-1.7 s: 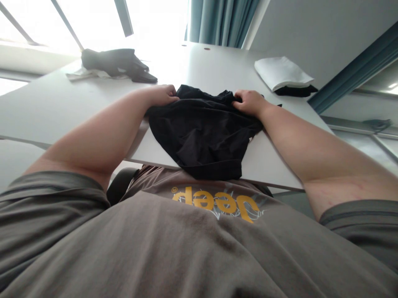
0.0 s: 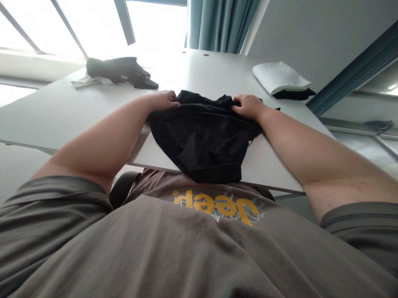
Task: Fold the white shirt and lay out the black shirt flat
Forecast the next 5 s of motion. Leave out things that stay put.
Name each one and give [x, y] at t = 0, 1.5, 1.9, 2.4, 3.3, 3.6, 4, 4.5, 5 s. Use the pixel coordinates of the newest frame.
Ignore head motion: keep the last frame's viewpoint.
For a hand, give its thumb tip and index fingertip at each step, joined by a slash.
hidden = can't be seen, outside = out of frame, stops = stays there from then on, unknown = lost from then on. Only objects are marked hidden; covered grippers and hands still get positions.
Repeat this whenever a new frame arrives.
left hand: [182, 110]/[178, 101] [179, 108]/[176, 102] [179, 107]/[178, 100] [174, 105]/[176, 95] [176, 106]/[177, 99] [181, 105]/[184, 99] [185, 110]/[178, 109] [182, 108]/[177, 108] [184, 112]/[177, 111]

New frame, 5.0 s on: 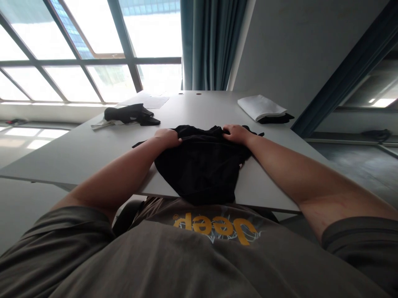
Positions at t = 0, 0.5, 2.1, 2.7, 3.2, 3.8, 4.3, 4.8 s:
left hand: [183, 141]/[177, 141] [182, 136]/[179, 131] [167, 129]/[160, 123] [152, 118]/[149, 118] [173, 126]/[169, 125] [178, 132]/[177, 129] stops
right hand: [223, 136]/[222, 134] [222, 135]/[222, 135] [226, 132]/[226, 130] [244, 127]/[244, 126] [228, 134]/[228, 134] stops

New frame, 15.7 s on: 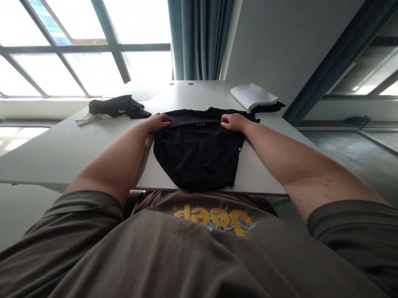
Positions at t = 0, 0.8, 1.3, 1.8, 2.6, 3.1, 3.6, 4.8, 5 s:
left hand: [170, 125]/[170, 121] [165, 123]/[158, 118] [150, 122]/[147, 120] [148, 110]/[148, 105] [145, 118]/[145, 110] [156, 124]/[157, 117] stops

